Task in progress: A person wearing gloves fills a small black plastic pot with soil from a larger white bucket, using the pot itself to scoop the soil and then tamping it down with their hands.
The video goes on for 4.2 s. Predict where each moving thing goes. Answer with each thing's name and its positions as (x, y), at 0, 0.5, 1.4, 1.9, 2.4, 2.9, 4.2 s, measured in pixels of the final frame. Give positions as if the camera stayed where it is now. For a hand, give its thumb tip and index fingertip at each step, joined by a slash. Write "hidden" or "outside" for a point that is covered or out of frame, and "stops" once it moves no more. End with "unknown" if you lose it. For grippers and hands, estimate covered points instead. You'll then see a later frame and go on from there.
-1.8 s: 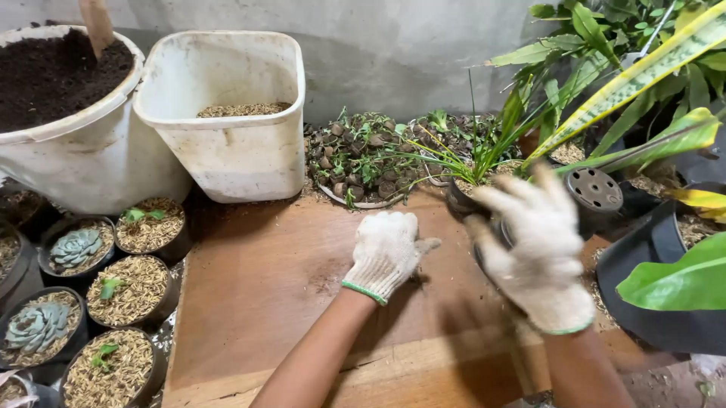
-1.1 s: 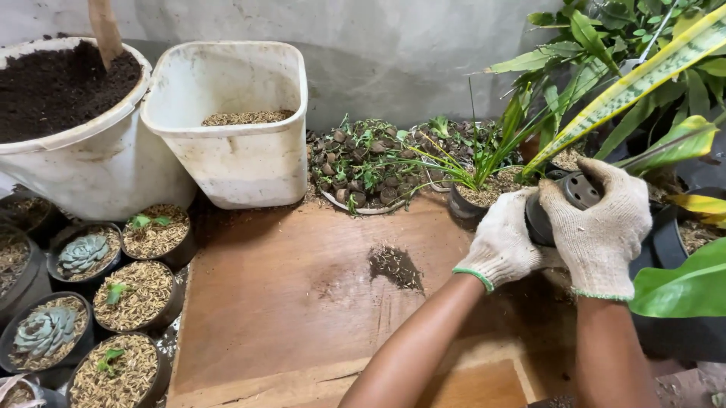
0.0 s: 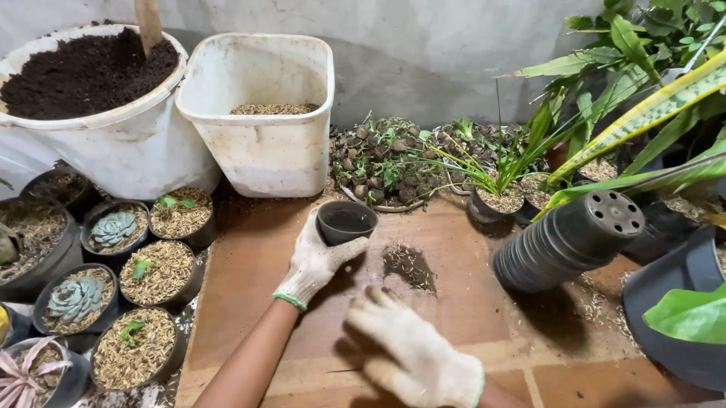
small black plastic pot: (346, 223) (346, 229) (162, 90) outside outside outside outside
left hand: (367, 244)/(337, 208) (359, 245)/(341, 209) (256, 108)/(195, 80) outside outside outside outside
right hand: (361, 365)/(364, 347) (385, 283)/(380, 247) (275, 109)/(273, 73) (72, 76)/(127, 48) (15, 40)/(22, 35) outside/(11, 86) (37, 29)/(24, 41)

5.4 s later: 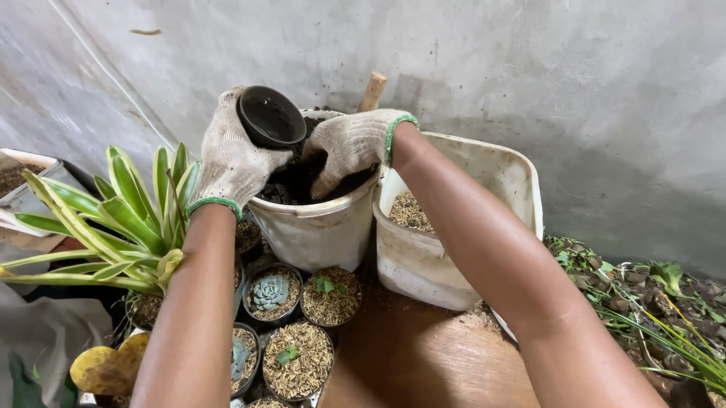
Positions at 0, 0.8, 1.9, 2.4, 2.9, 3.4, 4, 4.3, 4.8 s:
right hand: (306, 206)/(302, 174) (310, 184)/(315, 158) (315, 128)/(309, 133) (314, 134)/(308, 135) (293, 181)/(295, 161) (296, 194)/(308, 163) (297, 173)/(302, 151) (292, 192)/(291, 168) (305, 120)/(296, 124)

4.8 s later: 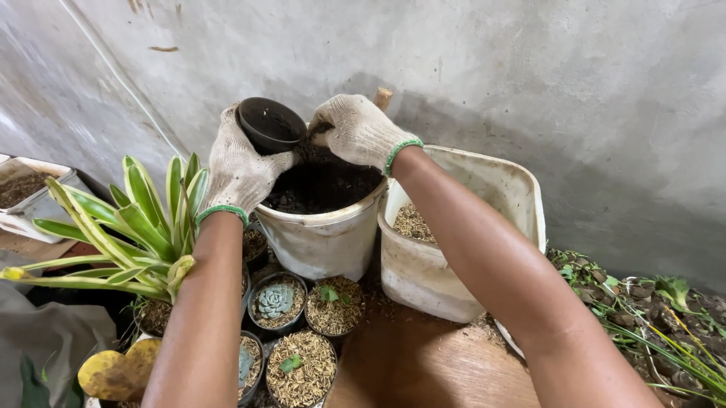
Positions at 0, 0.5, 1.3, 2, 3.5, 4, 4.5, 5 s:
right hand: (313, 134)/(305, 138) (275, 197)/(267, 187) (310, 160)/(309, 150) (309, 174)/(307, 169) (304, 151)/(320, 153) (301, 160)/(319, 162) (303, 167)/(327, 161) (296, 169)/(311, 164)

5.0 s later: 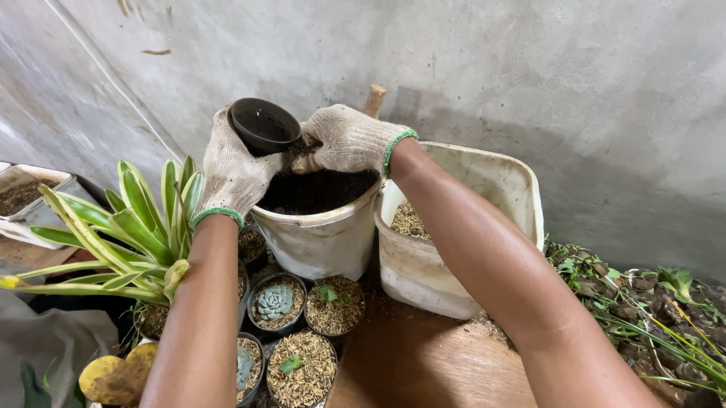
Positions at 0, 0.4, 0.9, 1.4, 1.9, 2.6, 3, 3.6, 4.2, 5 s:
right hand: (290, 169)/(305, 163) (290, 167)/(315, 167) (309, 175)/(328, 164) (314, 180)/(330, 183) (295, 217)/(290, 183) (308, 164)/(288, 151) (308, 167)/(287, 160) (312, 142)/(316, 149) (308, 151)/(322, 148) (307, 184)/(301, 174)

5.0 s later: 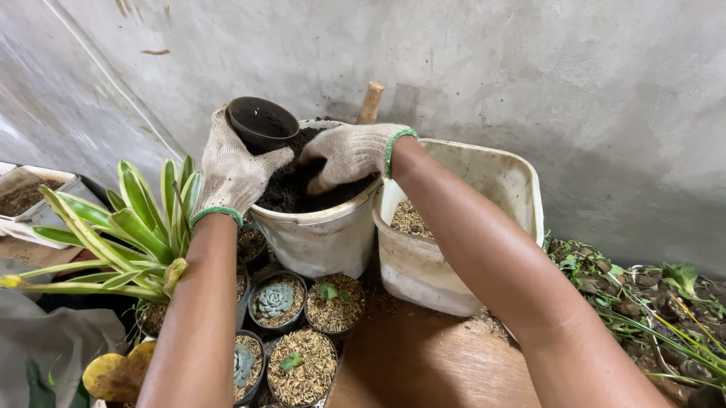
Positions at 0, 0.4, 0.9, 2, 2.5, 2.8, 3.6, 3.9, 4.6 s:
small black plastic pot: (262, 126) (264, 125) (280, 135) (272, 129) (278, 135) (272, 129) (267, 126) (281, 137) (269, 135)
left hand: (290, 147)/(242, 111) (289, 131)/(243, 116) (311, 160)/(260, 119) (295, 141)/(235, 101) (312, 160)/(262, 121) (294, 142)/(234, 103) (282, 138)/(225, 102) (305, 164)/(273, 129) (298, 152)/(244, 124)
right hand: (305, 183)/(300, 173) (323, 135)/(313, 131) (306, 94)/(283, 73) (323, 94)/(313, 79) (314, 91)/(300, 71) (303, 85)/(289, 72) (323, 144)/(316, 146) (324, 88)/(315, 73) (272, 211)/(287, 187)

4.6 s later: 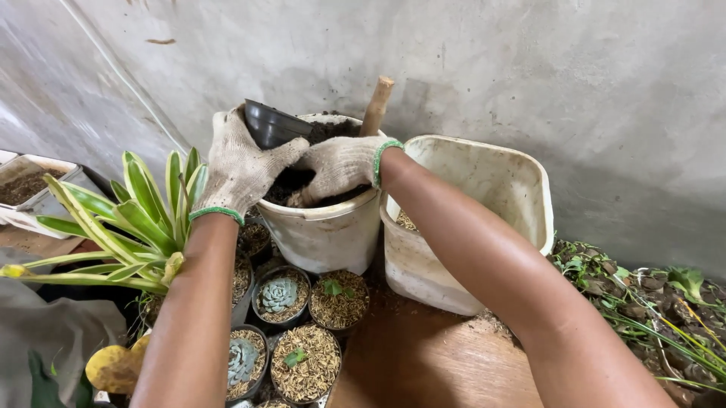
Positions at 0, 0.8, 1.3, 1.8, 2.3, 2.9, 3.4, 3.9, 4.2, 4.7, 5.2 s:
small black plastic pot: (275, 126) (276, 124) (274, 124) (263, 117) (264, 117) (262, 116) (265, 119) (288, 133) (284, 126) (283, 125) (257, 114)
left hand: (304, 144)/(249, 115) (305, 145)/(253, 108) (304, 143)/(263, 118) (286, 116)/(238, 107) (286, 118)/(240, 104) (281, 116)/(233, 102) (298, 136)/(247, 108) (318, 160)/(269, 100) (313, 145)/(267, 118) (313, 145)/(275, 135) (278, 114)/(233, 104)
right hand: (278, 204)/(292, 180) (314, 65)/(305, 49) (321, 91)/(325, 110) (307, 189)/(316, 166) (336, 166)/(352, 155) (271, 183)/(294, 155) (302, 185)/(308, 161) (319, 94)/(325, 94) (318, 57)/(340, 85) (316, 55)/(329, 86) (267, 199)/(273, 189)

